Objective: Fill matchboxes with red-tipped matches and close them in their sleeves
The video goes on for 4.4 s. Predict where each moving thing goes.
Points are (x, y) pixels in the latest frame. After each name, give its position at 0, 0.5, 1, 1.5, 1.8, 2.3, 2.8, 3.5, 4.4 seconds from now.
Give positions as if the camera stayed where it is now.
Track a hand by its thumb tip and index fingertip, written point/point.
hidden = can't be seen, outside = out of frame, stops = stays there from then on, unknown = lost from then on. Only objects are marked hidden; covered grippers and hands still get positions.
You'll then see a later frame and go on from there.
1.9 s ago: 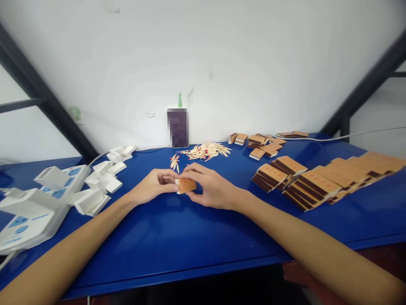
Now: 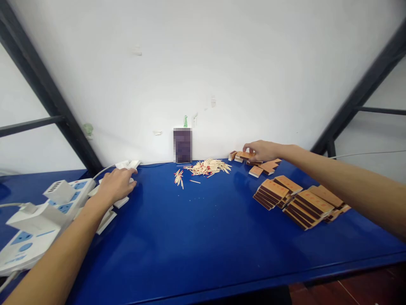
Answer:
orange matchbox sleeve: (245, 156) (209, 206) (226, 195) stops
white matchbox tray: hidden (134, 182) (191, 220) (191, 226) (190, 226) (190, 226) (190, 226) (194, 231) (198, 233)
bunch of red-tipped matches: (179, 179) (179, 179) (179, 179) (178, 179) (180, 187) (185, 201) (188, 202) stops
left hand: (135, 180)/(136, 172) (135, 183)/(139, 176) (202, 219)/(201, 210) (199, 220)/(197, 213) (180, 190)/(176, 201) (180, 202)/(189, 196) (183, 202)/(189, 196) (186, 227)/(188, 222) (173, 198)/(182, 201)
right hand: (250, 161)/(243, 153) (219, 207)/(205, 202) (203, 189)/(195, 182) (181, 192)/(173, 185) (183, 193)/(181, 191) (199, 208)/(188, 208) (201, 196)/(202, 199) (200, 198)/(199, 198) (198, 201)/(192, 203)

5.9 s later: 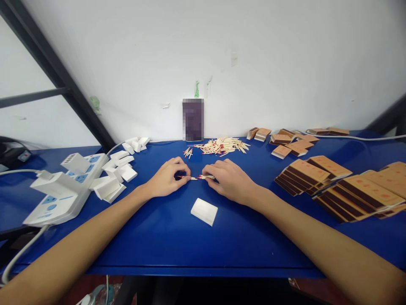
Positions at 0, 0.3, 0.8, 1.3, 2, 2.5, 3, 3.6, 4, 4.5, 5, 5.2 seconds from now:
bunch of red-tipped matches: (199, 178) (202, 186) stops
left hand: (191, 176)/(191, 179) (191, 173)/(189, 174) (188, 179)/(195, 174) (192, 185)/(196, 176) (189, 182)/(194, 176) (187, 178)/(191, 173) (185, 178)/(187, 175) (179, 175)/(186, 175) (188, 169)/(186, 172) (192, 171)/(193, 173) (179, 168)/(187, 159) (180, 169)/(188, 160)
right hand: (208, 178)/(205, 178) (205, 186)/(201, 188) (206, 186)/(203, 189) (209, 201)/(210, 205) (209, 182)/(201, 181) (205, 181)/(202, 184) (206, 179)/(200, 178) (204, 172)/(205, 176) (201, 171)/(200, 174) (194, 169)/(192, 172) (194, 176)/(188, 177) (195, 176)/(187, 175)

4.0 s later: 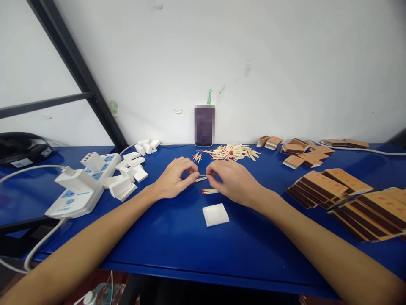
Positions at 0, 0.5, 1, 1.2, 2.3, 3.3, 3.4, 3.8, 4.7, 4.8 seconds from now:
left hand: (199, 173)/(196, 176) (202, 175)/(203, 177) (189, 171)/(196, 163) (189, 173)/(198, 164) (187, 170)/(186, 172) (190, 179)/(190, 180) (191, 181)/(191, 182) (198, 180)/(197, 181) (201, 184)/(201, 186) (198, 179)/(201, 179)
right hand: (211, 176)/(210, 178) (205, 173)/(202, 176) (204, 180)/(197, 181) (205, 180)/(196, 179) (215, 180)/(209, 182) (212, 181)/(204, 181) (211, 180)/(204, 180) (210, 181)/(205, 182) (214, 191)/(207, 190) (213, 192)/(206, 192)

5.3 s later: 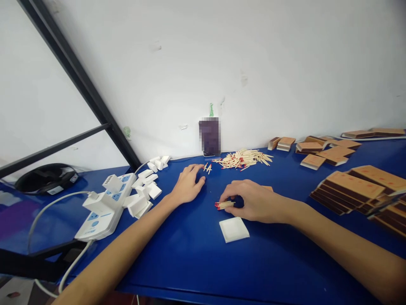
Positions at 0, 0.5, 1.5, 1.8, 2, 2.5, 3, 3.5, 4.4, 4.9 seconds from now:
small bunch of red-tipped matches: (207, 169) (208, 172) (220, 186) (219, 187) (218, 186) (219, 185) (219, 186) (219, 187) (221, 183) (218, 183)
left hand: (204, 177)/(206, 166) (210, 173)/(214, 172) (212, 188)/(221, 185) (212, 187)/(220, 184) (212, 186)/(221, 183) (213, 184)/(218, 183) (217, 189)/(222, 187) (216, 188)/(223, 187) (211, 184)/(217, 184) (210, 188)/(218, 184)
right hand: (226, 206)/(221, 208) (230, 179)/(224, 180) (230, 187)/(220, 183) (230, 186)/(222, 186) (227, 187)/(221, 187) (223, 187)/(220, 187) (227, 186)/(217, 190) (231, 187)/(223, 184) (233, 181)/(226, 182) (228, 186)/(224, 187)

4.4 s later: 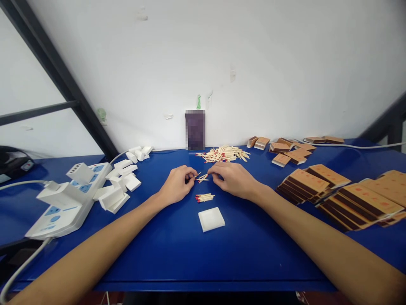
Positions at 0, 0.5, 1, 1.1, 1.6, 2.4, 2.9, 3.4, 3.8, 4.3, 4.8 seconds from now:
orange matchbox sleeve: (242, 178) (242, 178) (242, 178) (242, 178) (242, 178) (242, 178) (242, 178) (242, 178) (242, 178) (243, 171) (247, 171)
left hand: (193, 178)/(198, 178) (191, 182)/(200, 178) (197, 181)/(199, 182) (197, 181)/(198, 184) (192, 178)/(196, 174) (190, 171)/(185, 183) (189, 172)/(191, 178) (193, 174)/(195, 176) (195, 178)/(200, 179) (202, 184)/(201, 181) (199, 183)/(201, 182)
right hand: (214, 175)/(207, 176) (209, 180)/(205, 180) (212, 180)/(202, 176) (212, 180)/(202, 177) (211, 177)/(202, 177) (210, 180)/(203, 179) (213, 184)/(211, 188) (211, 182)/(210, 186) (201, 183)/(200, 185) (214, 180)/(209, 175) (218, 176)/(217, 179)

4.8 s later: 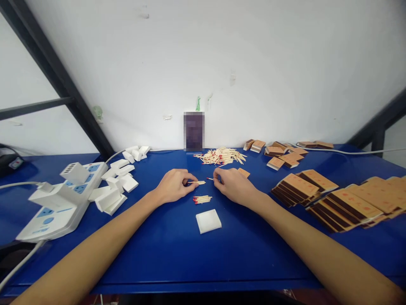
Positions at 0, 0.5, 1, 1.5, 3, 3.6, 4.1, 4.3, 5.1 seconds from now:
few red-tipped matches: hidden hidden hidden (200, 162) (203, 171) (204, 173) stops
left hand: (197, 184)/(199, 183) (200, 186)/(203, 186) (198, 177)/(200, 182) (191, 171)/(195, 165) (195, 179)/(203, 177) (198, 181)/(204, 176) (192, 174)/(198, 170) (194, 179)/(200, 170) (196, 179)/(200, 172)
right hand: (216, 178)/(215, 181) (213, 170)/(209, 165) (205, 170)/(206, 166) (204, 172)/(198, 163) (204, 173)/(204, 166) (207, 171)/(204, 163) (207, 174)/(200, 167) (207, 174)/(200, 170) (212, 171)/(209, 169)

